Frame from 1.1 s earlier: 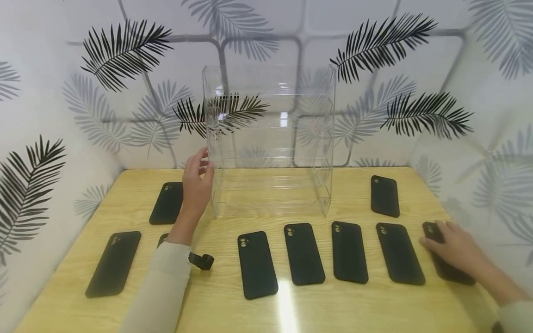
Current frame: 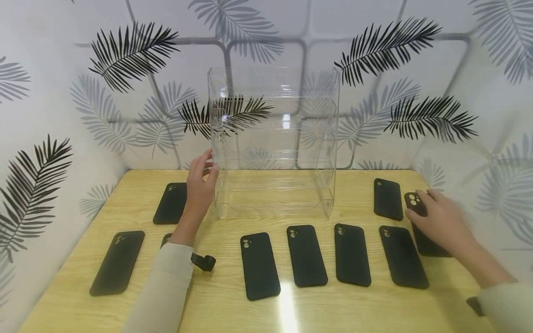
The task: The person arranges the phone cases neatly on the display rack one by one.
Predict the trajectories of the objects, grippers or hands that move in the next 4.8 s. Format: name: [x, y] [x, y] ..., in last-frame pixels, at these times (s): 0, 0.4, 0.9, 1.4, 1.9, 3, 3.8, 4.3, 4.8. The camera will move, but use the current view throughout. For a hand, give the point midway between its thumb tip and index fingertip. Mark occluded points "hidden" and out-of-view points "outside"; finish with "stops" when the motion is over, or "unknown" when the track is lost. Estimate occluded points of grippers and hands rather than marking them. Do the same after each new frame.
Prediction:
black phone case: [427, 224] [395, 200] [371, 164] [344, 132] [326, 109] [311, 74] [309, 87] [306, 96] [306, 95]
right hand: [402, 198] [374, 175] [355, 142] [333, 113] [315, 91] [304, 57] [303, 72] [300, 79] [301, 82]

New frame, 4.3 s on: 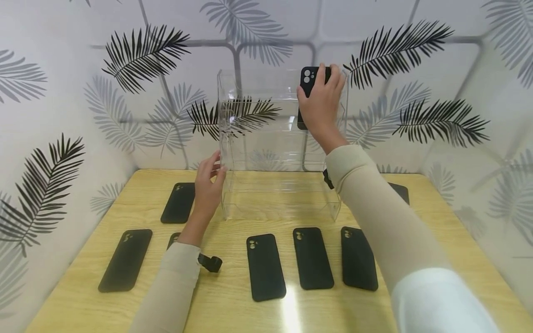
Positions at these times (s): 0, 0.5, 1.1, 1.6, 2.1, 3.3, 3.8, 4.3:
black phone case: [397, 202] [397, 202] [397, 202] [397, 202] [397, 202] [397, 204] [393, 194] [380, 185]
right hand: [308, 81] [310, 84] [341, 120] [371, 157] [381, 175] [379, 189] [376, 177] [365, 168]

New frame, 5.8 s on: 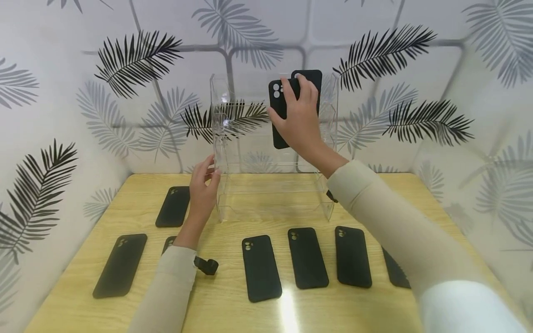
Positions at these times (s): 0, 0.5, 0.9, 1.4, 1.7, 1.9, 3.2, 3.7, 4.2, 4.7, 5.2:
black phone case: [286, 114] [276, 89] [273, 93] [277, 92] [275, 100] stops
right hand: [276, 98] [268, 75] [265, 78] [269, 80] [268, 86] [269, 87] [326, 147] [369, 175] [379, 210] [376, 230] [375, 230]

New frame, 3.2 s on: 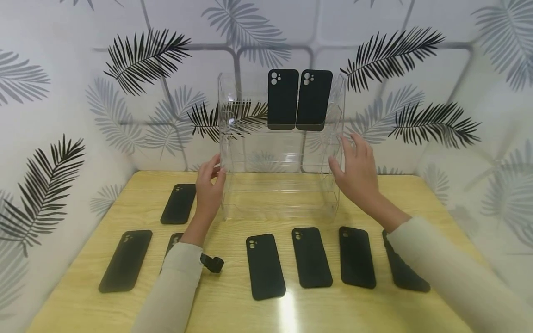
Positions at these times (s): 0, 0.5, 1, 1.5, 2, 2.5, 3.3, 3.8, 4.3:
black phone case: [406, 261] [406, 261] [406, 261] [406, 261] [404, 261] [401, 242] [346, 207] [319, 168] [293, 141]
right hand: [333, 148] [374, 176] [384, 211] [380, 231] [379, 231] [378, 217] [330, 184] [307, 150] [283, 126]

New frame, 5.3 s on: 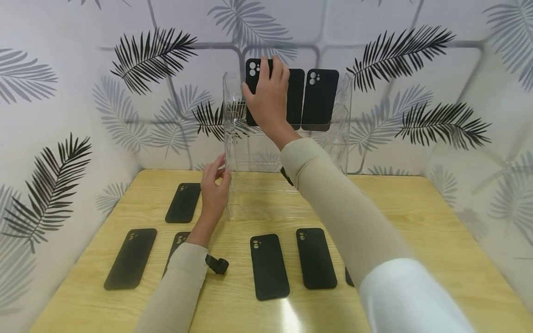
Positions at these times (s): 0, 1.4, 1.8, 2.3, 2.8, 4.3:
right hand: [257, 76] [248, 74] [248, 83] [249, 86] [248, 90] [335, 206]

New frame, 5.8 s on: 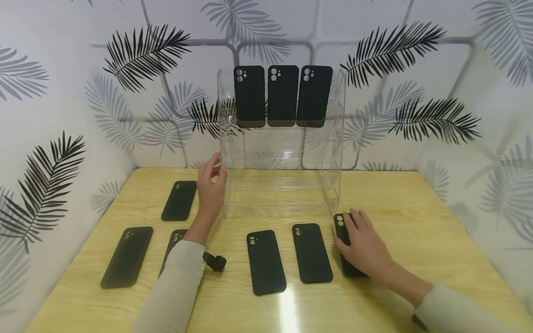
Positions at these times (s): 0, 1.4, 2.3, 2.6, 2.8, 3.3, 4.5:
black phone case: [352, 245] [322, 137] [314, 117] [312, 122] [311, 121] [310, 126] [310, 129]
right hand: [336, 221] [311, 123] [304, 104] [301, 108] [302, 108] [301, 112] [303, 167]

